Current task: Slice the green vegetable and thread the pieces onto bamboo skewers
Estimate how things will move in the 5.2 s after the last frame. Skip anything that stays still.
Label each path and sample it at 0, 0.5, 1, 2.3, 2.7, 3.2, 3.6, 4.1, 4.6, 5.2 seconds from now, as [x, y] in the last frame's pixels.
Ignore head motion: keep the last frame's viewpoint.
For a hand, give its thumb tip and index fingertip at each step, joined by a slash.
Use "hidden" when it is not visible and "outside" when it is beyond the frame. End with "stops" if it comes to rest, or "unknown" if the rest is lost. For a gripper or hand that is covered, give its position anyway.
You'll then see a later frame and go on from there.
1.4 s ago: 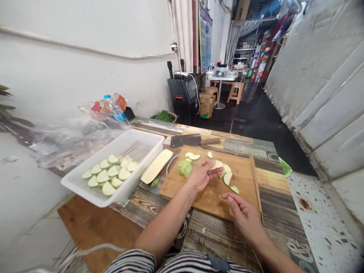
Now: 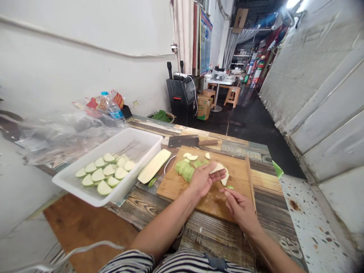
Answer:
bamboo skewer: [230, 201] [234, 203] [236, 203] [228, 199] [230, 197] [239, 217] [244, 224] [244, 221] [239, 207] [229, 205]
half-moon green vegetable slice: [217, 168] [230, 176] [228, 173] [214, 166] [217, 168] [219, 169] [227, 175] [231, 172] [228, 173] [187, 175]
left hand: [217, 164]/[220, 166] [232, 178]/[234, 173] [228, 172]/[231, 170] [213, 164]/[215, 164] [216, 166]/[218, 167] [217, 166]/[219, 167] [225, 171]/[229, 173] [224, 169]/[232, 168] [231, 178]/[231, 169] [170, 164]/[176, 161]
right hand: [225, 194]/[221, 191] [230, 191]/[224, 190] [231, 194]/[225, 190] [228, 201]/[221, 194] [229, 199]/[221, 196] [229, 195]/[222, 196] [230, 190]/[225, 192] [235, 189]/[231, 192] [235, 191]/[233, 196] [225, 197]/[223, 203]

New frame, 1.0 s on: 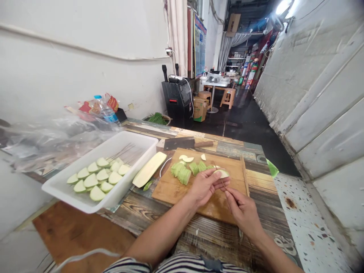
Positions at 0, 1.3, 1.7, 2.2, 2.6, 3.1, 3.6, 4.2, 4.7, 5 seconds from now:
bamboo skewer: [231, 203] [223, 199] [225, 197] [234, 217] [238, 224] [238, 221] [234, 207] [224, 206] [247, 204] [247, 205]
half-moon green vegetable slice: [222, 174] [209, 168] [212, 169] [214, 170] [221, 176] [225, 173] [222, 174] [183, 178] [156, 180] [156, 180]
left hand: [222, 173]/[225, 171] [208, 166]/[210, 166] [211, 167]/[213, 168] [212, 167]/[214, 168] [220, 172]/[223, 173] [219, 170]/[226, 169] [225, 178]/[226, 169] [165, 167]/[171, 164] [184, 178]/[187, 168] [212, 180]/[215, 172]
right hand: [225, 194]/[220, 191] [223, 201]/[216, 195] [223, 200]/[217, 197] [223, 195]/[217, 197] [225, 191]/[220, 193] [229, 190]/[226, 193] [230, 191]/[228, 196] [220, 198]/[219, 204] [246, 181]/[240, 183] [244, 181]/[240, 180]

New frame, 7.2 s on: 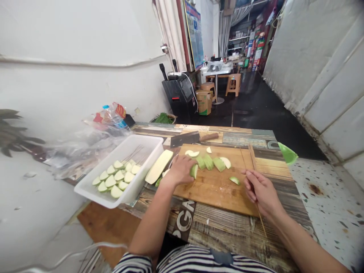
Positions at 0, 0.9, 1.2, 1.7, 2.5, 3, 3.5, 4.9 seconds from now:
bamboo skewer: [253, 191] [251, 192] [249, 191] [245, 195] [231, 190] [232, 189] [232, 189] [234, 194]
large half-moon green vegetable slice: hidden [197, 171] [198, 172] [201, 159] [211, 155] [212, 156] [213, 157] [213, 160]
left hand: [193, 179]/[198, 164] [204, 180]/[200, 168] [205, 181]/[201, 169] [205, 166]/[204, 150] [209, 154]/[211, 153] stops
right hand: [246, 172]/[242, 172] [243, 173]/[240, 174] [241, 174]/[237, 175] [235, 179]/[232, 181] [228, 190]/[223, 185] [228, 190]/[223, 185] [228, 187]/[224, 186] [228, 187]/[224, 188]

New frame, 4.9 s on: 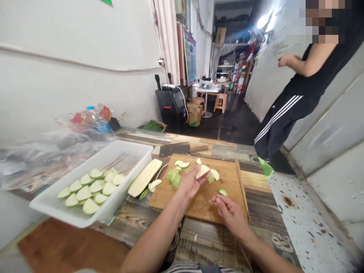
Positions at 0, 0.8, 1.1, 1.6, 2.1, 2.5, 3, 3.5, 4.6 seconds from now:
bamboo skewer: [222, 206] [230, 219] [229, 218] [226, 211] [229, 218] [225, 209] [227, 215] [223, 208] [227, 206]
large half-moon green vegetable slice: [202, 171] [203, 174] [205, 174] [206, 175] [205, 174] [208, 176] [208, 176] [203, 173] [213, 181]
left hand: [201, 166]/[202, 166] [202, 168]/[204, 169] [203, 168]/[205, 169] [204, 169]/[206, 170] [203, 169]/[206, 169] [206, 170]/[208, 170] [207, 171]/[210, 172] [201, 167]/[204, 168] [211, 175]/[214, 175]

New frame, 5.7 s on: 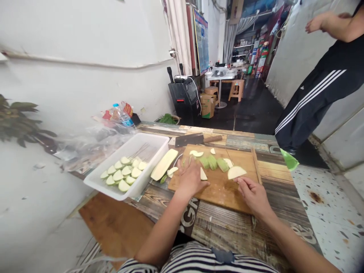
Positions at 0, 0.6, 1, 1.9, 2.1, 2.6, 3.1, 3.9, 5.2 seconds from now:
bamboo skewer: [243, 188] [243, 188] [240, 188] [236, 194] stops
large half-moon green vegetable slice: [237, 173] [236, 174] [235, 177] [230, 185] stops
large half-moon green vegetable slice: [203, 174] [207, 171] [210, 154] [206, 153] [206, 152] [206, 155] [209, 156] [206, 154] [210, 156]
left hand: [209, 183]/[203, 167] [211, 178]/[209, 162] [213, 157]/[208, 147] [204, 152]/[205, 152] [204, 151]/[206, 153] [206, 152]/[206, 154] [208, 153]/[208, 155] [205, 152]/[204, 154] [209, 153]/[210, 156]
right hand: [238, 180]/[233, 180] [238, 180]/[232, 185] [239, 183]/[233, 186] [233, 193]/[229, 197] stops

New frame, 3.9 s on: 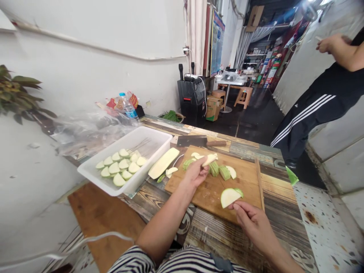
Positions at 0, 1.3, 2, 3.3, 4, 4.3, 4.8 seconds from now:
bamboo skewer: [235, 209] [236, 208] [234, 204] [232, 203] [233, 200] [234, 198] [231, 200]
large half-moon green vegetable slice: [230, 197] [230, 196] [229, 193] [226, 192] stops
large half-moon green vegetable slice: [210, 159] [215, 162] [217, 164] [215, 165] [221, 169] [220, 170] [220, 172]
left hand: [209, 157]/[207, 158] [213, 159]/[214, 162] [216, 161]/[217, 162] [215, 162]/[217, 164] [219, 165]/[221, 169] [216, 162]/[221, 163] [219, 166]/[222, 167]
right hand: [234, 205]/[227, 210] [233, 204]/[227, 208] [230, 203]/[227, 204] [230, 197]/[226, 202] unknown

